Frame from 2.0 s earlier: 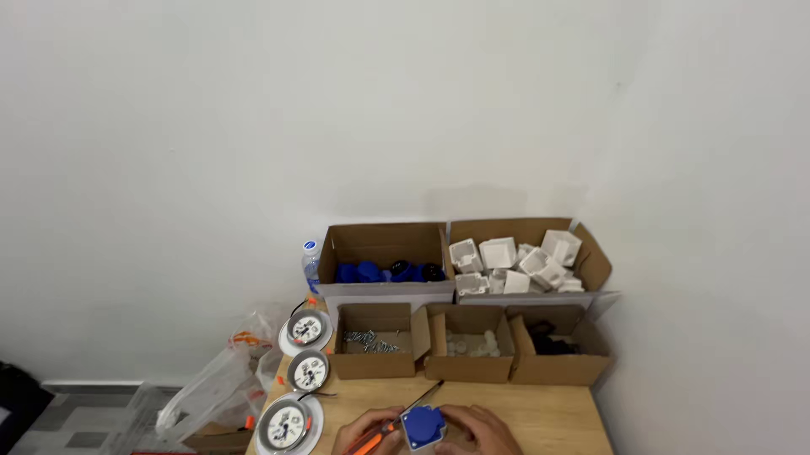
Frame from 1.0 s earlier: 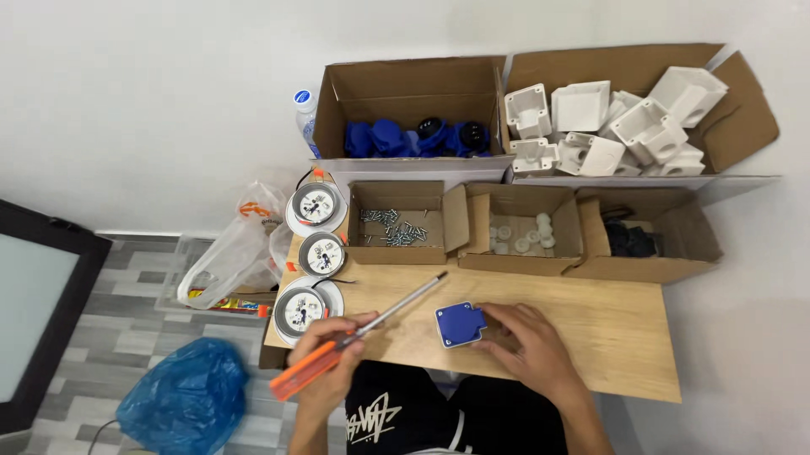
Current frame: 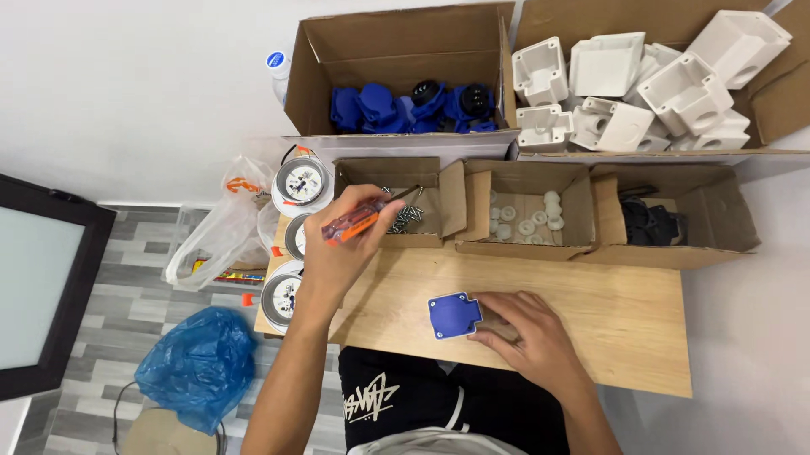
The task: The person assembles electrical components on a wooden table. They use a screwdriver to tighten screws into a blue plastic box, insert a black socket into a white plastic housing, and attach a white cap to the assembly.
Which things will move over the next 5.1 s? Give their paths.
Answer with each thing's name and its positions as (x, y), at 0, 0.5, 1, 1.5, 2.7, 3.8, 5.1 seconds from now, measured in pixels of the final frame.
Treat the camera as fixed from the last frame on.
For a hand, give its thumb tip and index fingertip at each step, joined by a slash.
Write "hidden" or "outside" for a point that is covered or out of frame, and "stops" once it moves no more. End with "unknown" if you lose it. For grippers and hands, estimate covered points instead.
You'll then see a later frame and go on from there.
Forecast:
orange-handled screwdriver: (372, 212) (371, 215) (314, 277) (372, 351) (372, 368) (363, 357) (436, 344)
small metal screw: hidden hidden (447, 231) (515, 348) (514, 359) (501, 347) hidden
left hand: (400, 206)/(384, 200) (399, 207)/(385, 201) (325, 276)/(321, 262) (358, 349)/(372, 340) (357, 366)/(370, 357) (331, 369)/(357, 336) (485, 369)/(477, 320)
right hand: (474, 336)/(473, 299) (473, 335)/(474, 297) (481, 336)/(487, 291) (513, 362)/(516, 316) (507, 366)/(515, 351) (490, 373)/(497, 340) (514, 316)/(513, 295)

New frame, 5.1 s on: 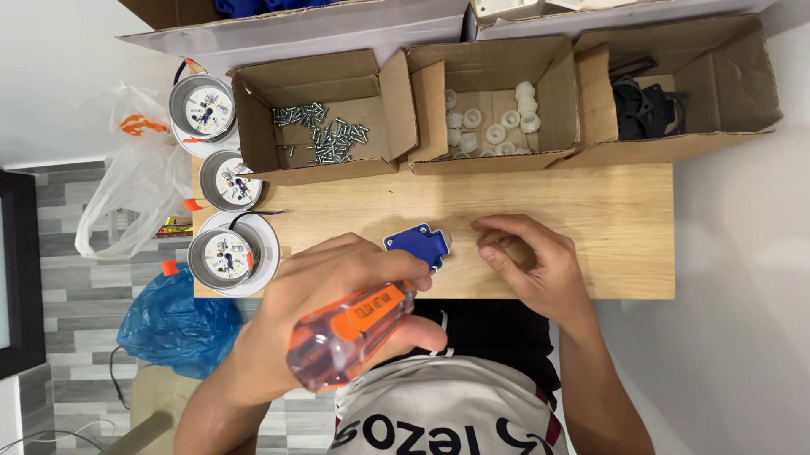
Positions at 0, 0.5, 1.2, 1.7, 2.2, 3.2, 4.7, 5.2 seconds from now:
orange-handled screwdriver: (373, 322) (443, 342) (444, 325) (422, 315) (435, 321) (388, 322) (410, 339) (391, 333)
left hand: (440, 343)/(425, 283) (491, 362)/(463, 285) (489, 339)/(482, 252) (408, 296)/(418, 236) (462, 400)/(434, 351) outside/(364, 381) (379, 380)/(409, 327) (474, 430)/(413, 362)
right hand: (483, 249)/(480, 224) (483, 251)/(478, 227) (453, 279)/(460, 217) (424, 270)/(417, 228) (425, 279)/(427, 223) (419, 265)/(413, 236) (429, 284)/(413, 240) (424, 270)/(421, 229)

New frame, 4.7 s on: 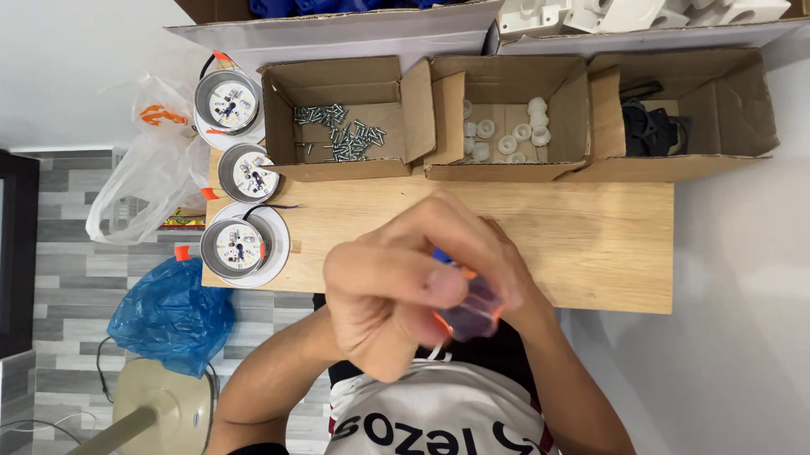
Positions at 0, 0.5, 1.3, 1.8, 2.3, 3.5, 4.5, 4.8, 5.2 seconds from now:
orange-handled screwdriver: (466, 307) (438, 301) (448, 292) (469, 292) hidden hidden (459, 430) (404, 355) (314, 262)
white socket box with blue lid: (440, 255) (437, 247) (402, 240) hidden hidden hidden (415, 253) (421, 261) (430, 272)
left hand: (434, 344)/(468, 295) (514, 398)/(462, 332) (435, 376)/(427, 349) (463, 333)/(476, 318) (425, 282)/(432, 312) (445, 331)/(435, 369) outside (204, 451)/outside (229, 331)/(171, 326)
right hand: (443, 283)/(429, 240) (436, 272)/(436, 231) (432, 267)/(426, 227) (430, 258)/(426, 218) (449, 242)/(446, 209) (419, 279)/(423, 227) (439, 276)/(427, 238) (446, 270)/(432, 233) (423, 289)/(441, 229)

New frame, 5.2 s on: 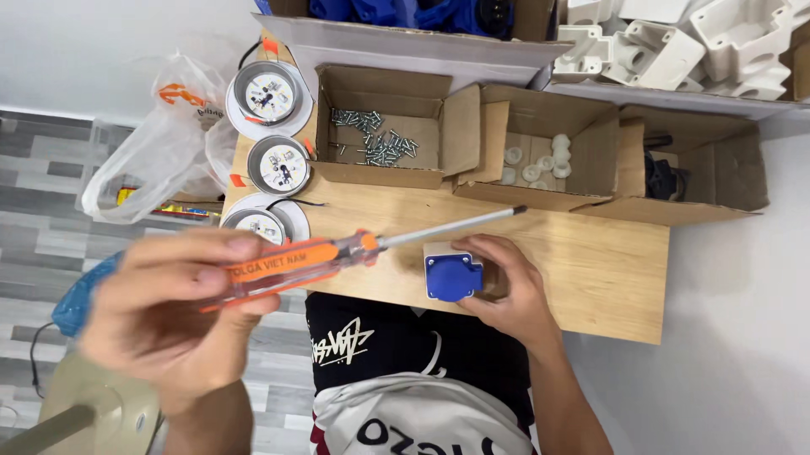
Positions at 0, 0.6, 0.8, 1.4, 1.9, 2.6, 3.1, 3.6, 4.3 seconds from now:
orange-handled screwdriver: (361, 249) (427, 240) (436, 237) (443, 233) stops
white socket box with blue lid: (452, 276) (454, 280) (453, 276) (456, 270) (468, 275) (460, 282) (275, 339) (129, 168) hidden
left hand: (286, 305)/(232, 293) (381, 263)/(362, 252) (392, 256)/(378, 252) (407, 259)/(396, 249) (484, 317)/(471, 264) (474, 311)/(451, 250) (289, 376)/(253, 297) (134, 164)/(111, 157) (147, 136)/(148, 133)
right hand: (441, 292)/(468, 235) (441, 298)/(468, 252) (438, 296)/(465, 248) (441, 291)/(478, 241) (447, 290)/(486, 251) (451, 305)/(470, 266) (443, 308)/(476, 261) (441, 286)/(455, 261) (443, 282)/(451, 258)

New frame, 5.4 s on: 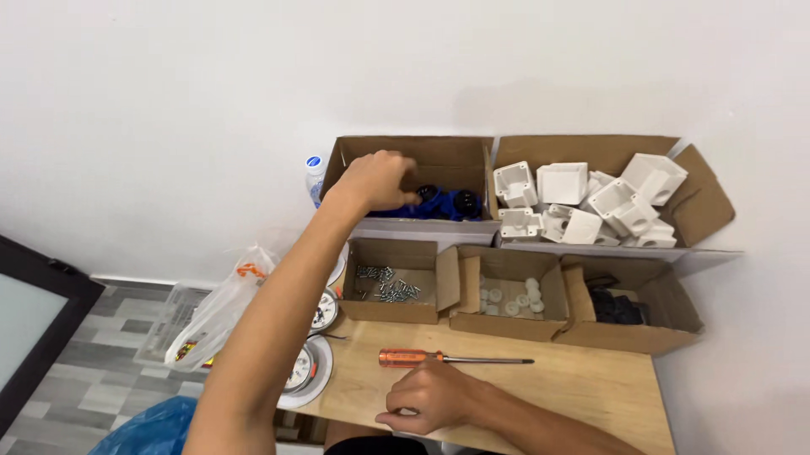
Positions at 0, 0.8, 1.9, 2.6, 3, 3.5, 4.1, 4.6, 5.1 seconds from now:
blue socket with black insert: (402, 207) (397, 195) (387, 383) (442, 398) stops
black rubber gasket: hidden hidden hidden hidden hidden (496, 367) (448, 383) (441, 387) (442, 391)
left hand: (420, 196)/(414, 173) (389, 205)/(392, 183) (398, 403)/(384, 367) (440, 416)/(446, 380) (441, 411)/(443, 379) (435, 409)/(435, 365) (443, 408)/(435, 358) stops
right hand: (377, 417)/(405, 413) (383, 409)/(410, 407) (417, 385)/(426, 384) (606, 286)/(609, 269) (617, 287)/(615, 279) (521, 375)/(527, 355) (463, 393)/(461, 374) stops

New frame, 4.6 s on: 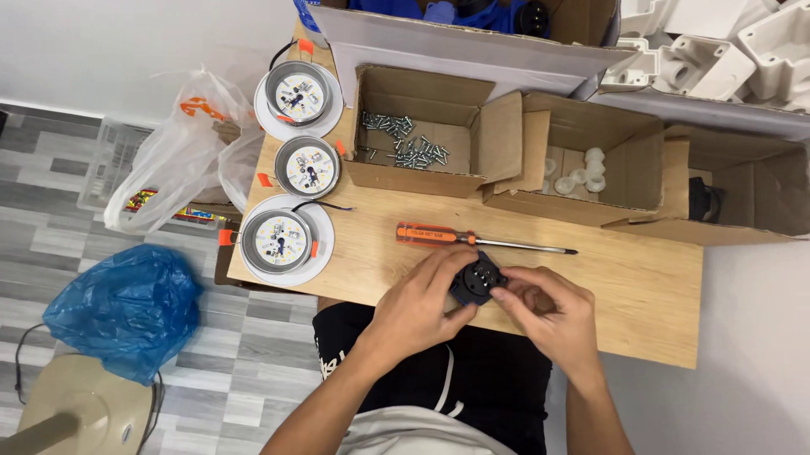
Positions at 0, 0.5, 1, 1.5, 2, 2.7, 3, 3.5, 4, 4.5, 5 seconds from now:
blue socket with black insert: (475, 281) (477, 288) (482, 283) (496, 272) (500, 281) (500, 289) (501, 291) stops
black rubber gasket: (478, 281) (481, 286) (482, 284) (496, 274) (499, 282) (501, 285) (501, 288) (496, 294) stops
left hand: (480, 301)/(477, 253) (486, 304)/(483, 255) (492, 306)/(487, 257) (497, 292)/(484, 249) (491, 285)/(488, 281) (488, 283)/(485, 282) (490, 284)/(486, 283) (485, 269)/(493, 267) (481, 309)/(485, 294) (482, 316)/(485, 308) (485, 315)/(487, 310)
right hand: (493, 291)/(501, 273) (498, 289)/(502, 271) (504, 286)/(501, 262) (517, 281)/(515, 271) (520, 285)/(518, 276) (515, 286)/(516, 286) (518, 287)/(520, 289) (517, 279)/(512, 273) (521, 314)/(522, 298) (503, 320)/(513, 311) (499, 323)/(506, 318)

